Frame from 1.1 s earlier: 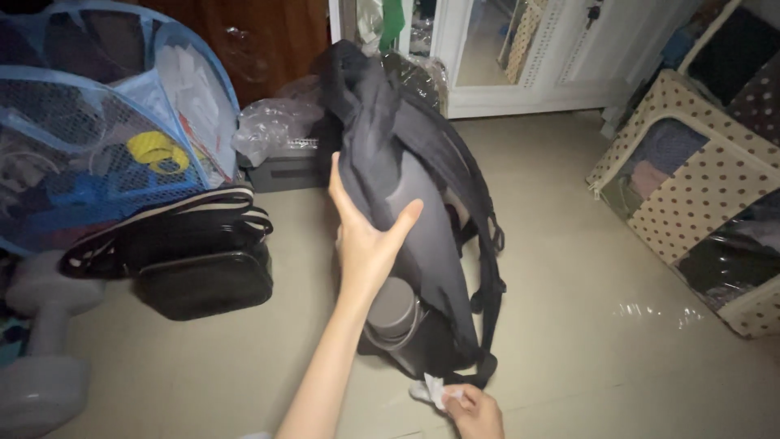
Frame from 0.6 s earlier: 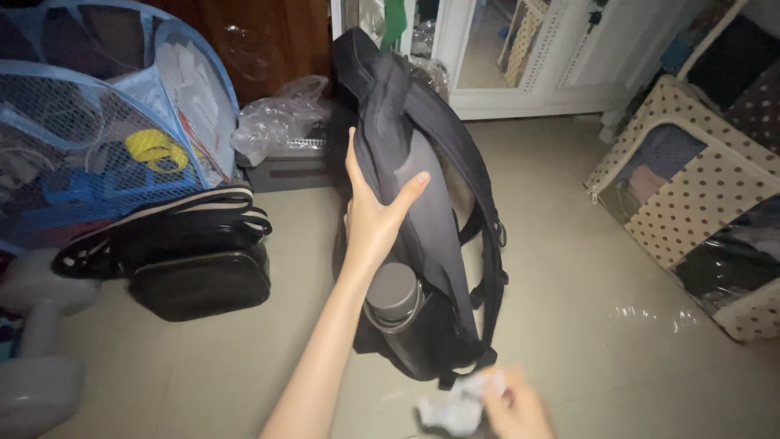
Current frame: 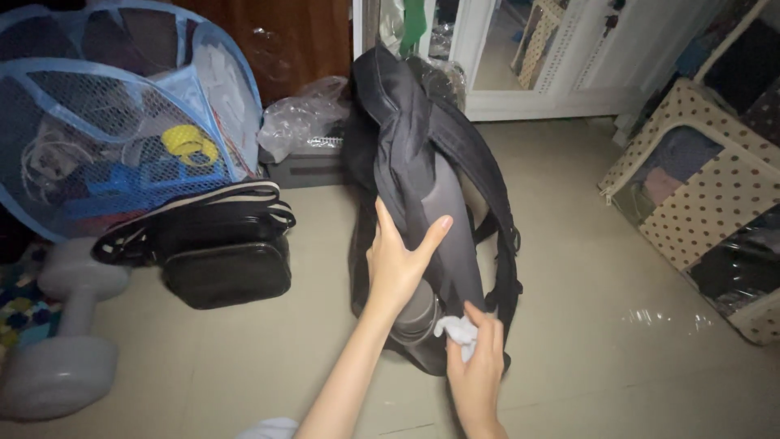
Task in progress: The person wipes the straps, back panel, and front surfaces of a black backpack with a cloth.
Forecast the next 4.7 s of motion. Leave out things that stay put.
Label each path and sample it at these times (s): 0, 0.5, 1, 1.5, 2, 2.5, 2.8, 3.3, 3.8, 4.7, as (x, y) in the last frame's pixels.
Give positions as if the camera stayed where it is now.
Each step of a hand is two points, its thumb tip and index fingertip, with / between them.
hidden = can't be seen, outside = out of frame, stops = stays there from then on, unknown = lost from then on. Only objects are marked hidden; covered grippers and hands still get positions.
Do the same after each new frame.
white wiping cloth: (458, 333) (495, 375) (537, 347) (526, 364) (539, 365) (552, 372) (575, 384) (574, 394) (601, 347) (517, 320)
left hand: (446, 222)/(379, 195) (475, 328)/(467, 347) (492, 323)/(495, 302) (484, 328)/(502, 309) (493, 337)/(512, 316) (495, 338)/(518, 320) (496, 337)/(519, 318) (500, 359)/(472, 323) (526, 340)/(523, 354) (515, 358)/(517, 361)
right hand: (457, 337)/(467, 307) (477, 341)/(472, 340) (546, 304)/(570, 316) (526, 381)/(510, 371) (542, 384)/(523, 373) (552, 388)/(541, 378) (586, 383)/(568, 369) (567, 379)/(559, 392) (674, 347)/(608, 316) (520, 326)/(513, 309)

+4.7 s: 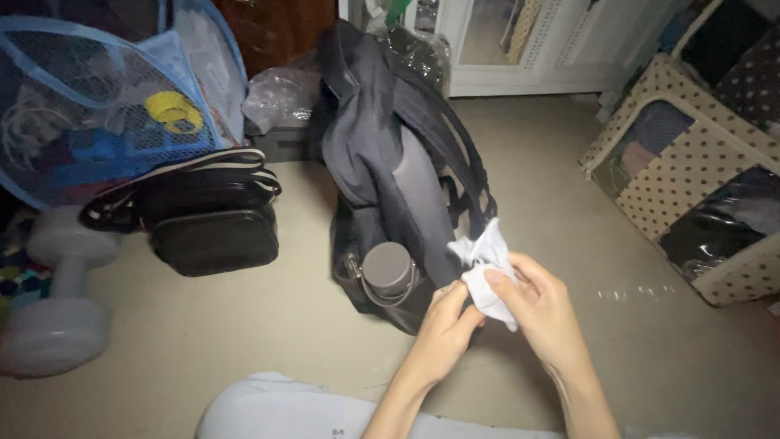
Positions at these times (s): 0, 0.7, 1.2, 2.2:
white wiping cloth: (487, 273) (497, 293) (496, 289) (469, 288)
left hand: (483, 306)/(485, 309) (485, 315)/(488, 322) (488, 307)/(481, 329) (423, 272)/(455, 268)
right hand: (489, 278)/(484, 264) (493, 275)/(511, 309) (486, 285)/(484, 295) (464, 307)/(453, 297)

